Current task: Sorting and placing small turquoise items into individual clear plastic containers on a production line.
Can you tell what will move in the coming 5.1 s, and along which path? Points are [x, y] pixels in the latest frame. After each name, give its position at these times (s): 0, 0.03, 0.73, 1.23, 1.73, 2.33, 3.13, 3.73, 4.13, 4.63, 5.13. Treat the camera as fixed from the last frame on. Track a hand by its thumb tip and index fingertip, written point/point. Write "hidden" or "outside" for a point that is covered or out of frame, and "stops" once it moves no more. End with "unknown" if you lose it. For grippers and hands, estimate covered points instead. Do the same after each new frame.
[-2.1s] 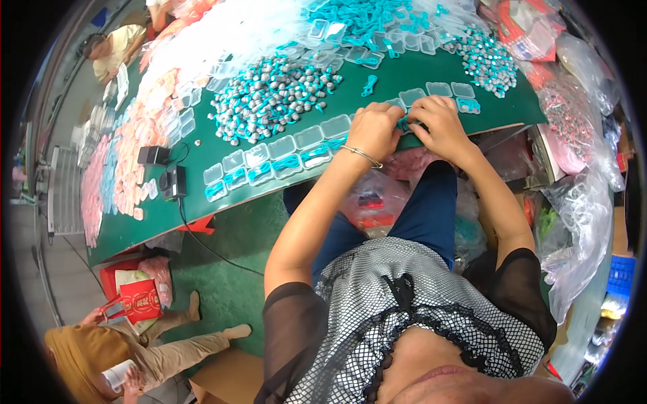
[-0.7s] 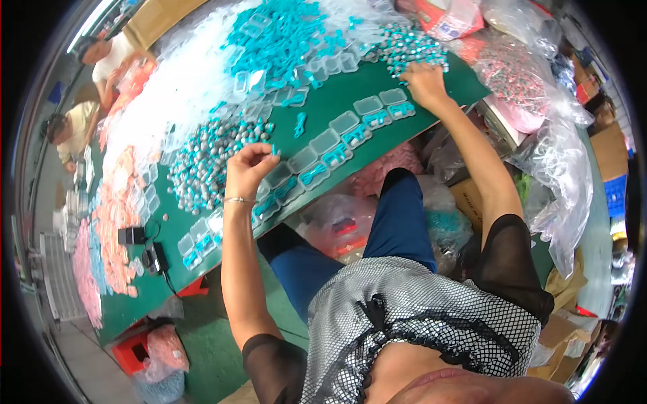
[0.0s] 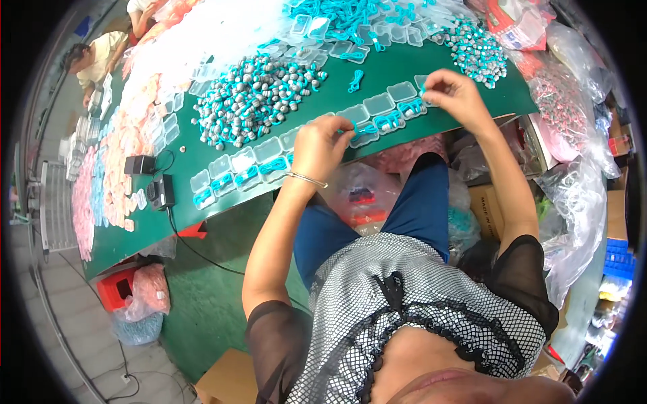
turquoise and gray earplug: hidden hidden hidden hidden hidden hidden [319, 70] [310, 90] [320, 130] hidden hidden
left hand: [349, 133]/[348, 126] [350, 135]/[350, 127] [355, 143]/[355, 139] [355, 141]/[355, 129] [356, 142]/[357, 131] [352, 138]/[352, 126] [319, 74]/[317, 66] [304, 93]/[305, 85] [319, 131]/[317, 124] [327, 151]/[330, 147] [328, 149]/[327, 143]
right hand: [425, 93]/[425, 86] [416, 105]/[416, 98] [375, 136]/[376, 132] [375, 137]/[376, 131] [374, 132]/[373, 128] [381, 134]/[371, 129] [477, 71]/[473, 63] [466, 67]/[460, 62] [425, 90]/[424, 82] [347, 147]/[343, 143] [350, 146]/[349, 141]

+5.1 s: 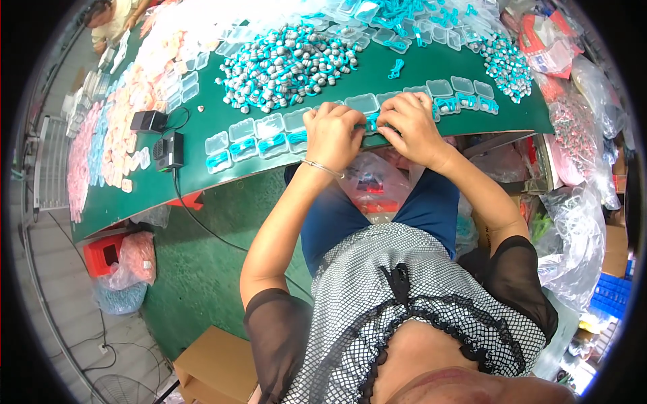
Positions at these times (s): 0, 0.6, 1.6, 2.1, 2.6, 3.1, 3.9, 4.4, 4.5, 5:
turquoise and gray earplug: hidden hidden hidden [353, 66] [357, 79] [359, 93] [334, 117] hidden hidden hidden
turquoise and gray earplug: hidden hidden hidden hidden hidden hidden [469, 58] [342, 132] [339, 132] hidden
left hand: [360, 130]/[361, 123] [361, 131]/[361, 123] [346, 61]/[352, 58] [349, 66]/[348, 60] [355, 83]/[357, 75] [356, 98]/[357, 91] [328, 123]/[328, 115] [329, 141]/[330, 135] stops
right hand: [384, 130]/[385, 124] [385, 128]/[386, 124] [434, 107]/[433, 103] [493, 80]/[493, 75] [486, 71]/[481, 68] [483, 65]/[477, 62] [470, 65]/[472, 59] [348, 142]/[351, 132] [346, 140]/[347, 131] [348, 134]/[350, 129]

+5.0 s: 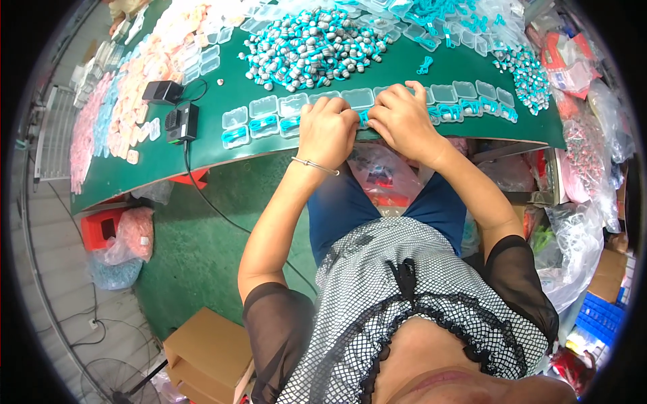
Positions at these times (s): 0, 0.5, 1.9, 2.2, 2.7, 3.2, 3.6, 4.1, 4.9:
turquoise and gray earplug: hidden hidden [393, 110] [336, 122] hidden hidden hidden hidden hidden
turquoise and gray earplug: hidden hidden hidden hidden hidden hidden [325, 79] [291, 113] [296, 125]
left hand: [354, 125]/[355, 121] [334, 71]/[337, 65] [321, 124]/[318, 115] [323, 130]/[320, 124] [318, 120]/[321, 109] [333, 75]/[335, 74] [321, 82]/[324, 77] [288, 120]/[286, 110] [293, 133]/[291, 128]
right hand: [373, 123]/[375, 118] [398, 113]/[398, 107] [400, 113]/[400, 108] [343, 129]/[345, 124] [343, 125]/[344, 120] [472, 83]/[471, 79] [499, 68]/[501, 67] [503, 59]/[503, 55] [310, 127]/[311, 122]

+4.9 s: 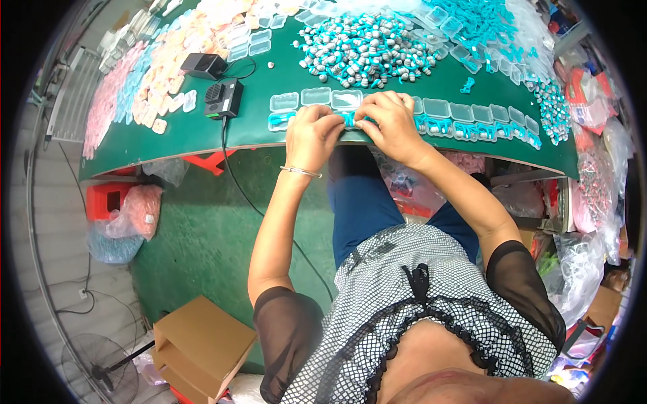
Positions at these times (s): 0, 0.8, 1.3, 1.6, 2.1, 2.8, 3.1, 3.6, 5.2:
turquoise and gray earplug: hidden hidden [312, 76] [306, 90] [302, 111] [310, 113] stops
left hand: [341, 127]/[340, 121] [315, 78]/[314, 76] [300, 82]/[300, 73] [295, 97]/[293, 86] [297, 116]/[295, 108] [307, 119]/[308, 112] [307, 119]/[308, 114] [303, 93]/[302, 86] [269, 106]/[264, 95]
right hand: [359, 124]/[362, 120] [418, 115]/[419, 112] [541, 107]/[540, 102] [533, 101]/[530, 94] [525, 88]/[525, 82] [327, 115]/[327, 114] [328, 114]/[329, 113] [338, 112]/[337, 107] [533, 100]/[533, 94]

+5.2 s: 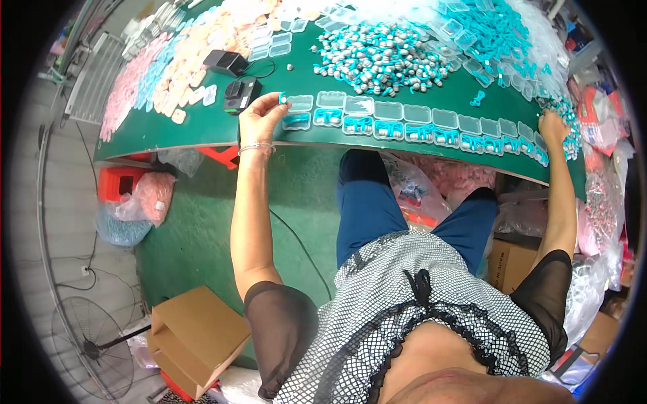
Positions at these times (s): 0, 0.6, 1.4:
turquoise and gray earplug: [283, 99] [288, 120] [294, 119]
left hand: [285, 106]/[281, 95] [289, 124]/[289, 116] [290, 123]/[291, 116]
right hand: [545, 118]/[546, 112] [550, 113]/[552, 110] [305, 120]/[307, 116]

